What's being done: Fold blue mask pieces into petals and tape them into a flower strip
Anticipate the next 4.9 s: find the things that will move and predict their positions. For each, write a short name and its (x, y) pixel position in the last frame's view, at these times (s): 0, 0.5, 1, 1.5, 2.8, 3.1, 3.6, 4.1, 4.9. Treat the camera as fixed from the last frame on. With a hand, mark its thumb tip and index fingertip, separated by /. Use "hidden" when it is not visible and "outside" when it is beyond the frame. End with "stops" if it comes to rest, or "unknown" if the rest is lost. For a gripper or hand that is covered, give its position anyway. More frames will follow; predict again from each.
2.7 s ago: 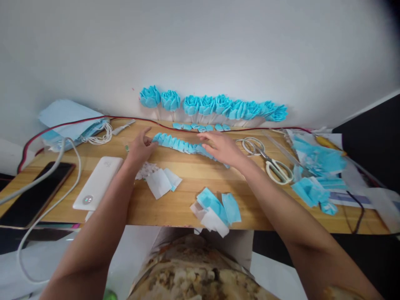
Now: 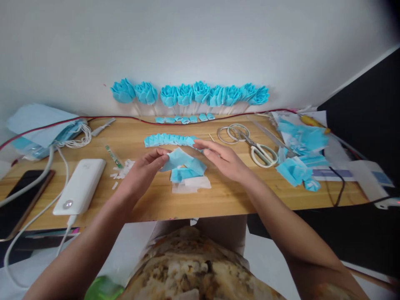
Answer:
blue and white mask piece: (181, 158) (175, 151) (171, 149) (167, 146) (178, 144) (186, 142) (186, 145) (187, 142) (185, 140)
blue rectangular mask piece: hidden (186, 146) (198, 133) (189, 169) (184, 180) stops
left hand: (169, 155)/(168, 158) (178, 146)/(175, 136) (167, 147)/(168, 135) (162, 143)/(162, 132) (167, 143)/(166, 130) (175, 151)/(178, 150) (176, 152)/(179, 154) (128, 150)/(130, 154) (129, 151)/(134, 149)
right hand: (206, 152)/(194, 142) (186, 143)/(190, 148) (202, 127)/(201, 121) (188, 150)/(184, 153) (183, 149)/(187, 153) (185, 146)/(190, 151) (184, 150)/(189, 154) (187, 147)/(192, 150) (189, 144)/(191, 147)

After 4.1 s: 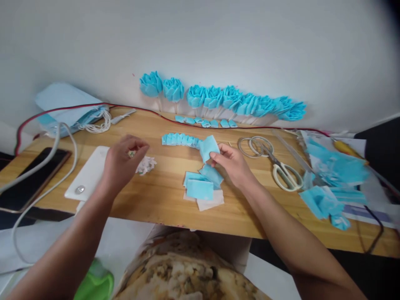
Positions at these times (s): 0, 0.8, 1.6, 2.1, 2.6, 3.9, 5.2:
blue and white mask piece: (209, 148) (208, 146) (196, 140) (198, 147) (201, 151) (200, 146) (203, 144)
left hand: (147, 146)/(147, 150) (149, 149)/(154, 146) (198, 145)/(199, 135) (198, 146)/(202, 144) (200, 149)/(204, 149) (201, 147)/(207, 149) (209, 155)/(205, 162)
right hand: (208, 154)/(212, 158) (212, 152)/(212, 154) (221, 148)/(215, 139) (212, 153)/(206, 151) (218, 147)/(214, 137) (212, 151)/(211, 152) (210, 151)/(213, 133)

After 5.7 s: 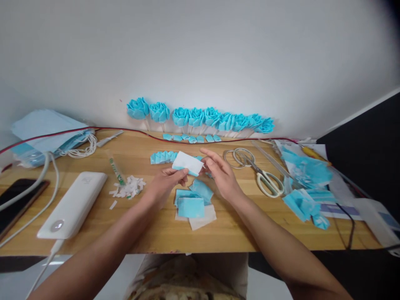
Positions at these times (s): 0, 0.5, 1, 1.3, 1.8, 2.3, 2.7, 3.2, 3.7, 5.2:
blue and white mask piece: (188, 164) (181, 162) (188, 163) (187, 164) (187, 164) (188, 163) (187, 163) (188, 163) (190, 165) (195, 180)
left hand: (191, 170)/(187, 177) (187, 166)/(185, 169) (187, 167)/(188, 169) (187, 164)/(189, 169) (187, 165)/(185, 173) (187, 166)/(187, 171) (189, 170)/(188, 169) (189, 171)/(191, 172) (186, 170)/(179, 152) (195, 176)/(188, 187)
right hand: (206, 160)/(200, 151) (207, 166)/(200, 155) (197, 173)/(190, 178) (194, 174)/(189, 176) (195, 173)/(195, 175) (194, 176)/(188, 178) (193, 173)/(190, 174) (196, 170)/(197, 172) (193, 173)/(188, 163) (201, 174)/(195, 174)

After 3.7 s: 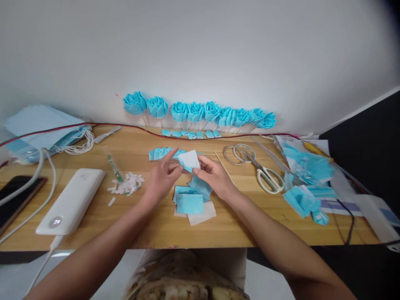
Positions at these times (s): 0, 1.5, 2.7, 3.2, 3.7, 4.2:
blue and white mask piece: (189, 162) (193, 177) (193, 171) (198, 174) (193, 175) (189, 177)
left hand: (185, 167)/(178, 149) (194, 173)/(187, 184) (193, 171)/(186, 182) (196, 177)/(193, 181) (192, 171)/(190, 177) (191, 170)/(188, 174)
right hand: (191, 170)/(187, 159) (200, 171)/(193, 171) (199, 163)/(197, 151) (194, 172)/(191, 152) (196, 170)/(192, 150) (196, 170)/(193, 171)

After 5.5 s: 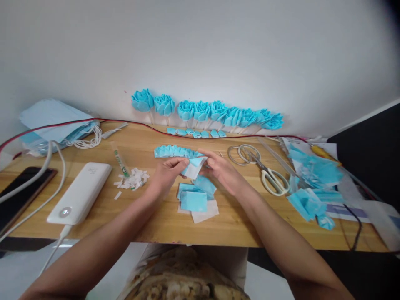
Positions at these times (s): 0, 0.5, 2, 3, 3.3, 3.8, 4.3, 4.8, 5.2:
blue and white mask piece: (194, 167) (202, 162) (203, 164) (201, 165) (202, 165) (201, 164) stops
left hand: (192, 160)/(191, 164) (188, 156)/(192, 155) (190, 165)/(197, 165) (194, 173)/(197, 173) (193, 171)/(194, 172) (196, 174)/(198, 176) (196, 172)/(198, 159) (193, 169)/(198, 156) (195, 168)/(196, 152)
right hand: (206, 158)/(196, 152) (205, 160)/(205, 163) (204, 163)/(205, 166) (201, 166)/(202, 169) (202, 166)/(203, 170) (199, 168)/(204, 172) stops

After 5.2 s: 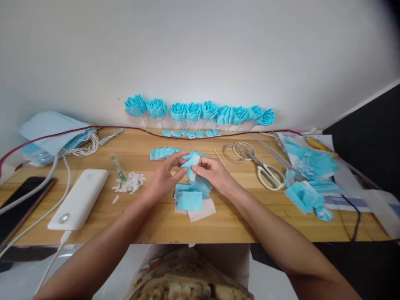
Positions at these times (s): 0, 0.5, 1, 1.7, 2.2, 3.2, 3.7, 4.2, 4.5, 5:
left hand: (188, 168)/(189, 153) (188, 164)/(184, 172) (189, 168)/(187, 171) (185, 161)/(181, 168) (187, 164)/(182, 169) (191, 168)/(187, 170) (188, 166)/(182, 174) (190, 169)/(183, 176) (189, 166)/(185, 176) (184, 160)/(183, 170)
right hand: (190, 167)/(195, 172) (192, 167)/(197, 172) (190, 169)/(199, 174) (191, 168)/(189, 170) (190, 167)/(191, 152) (190, 169)/(197, 170) (193, 165)/(191, 167) (190, 168)/(199, 175) (191, 167)/(202, 174) (194, 164)/(206, 170)

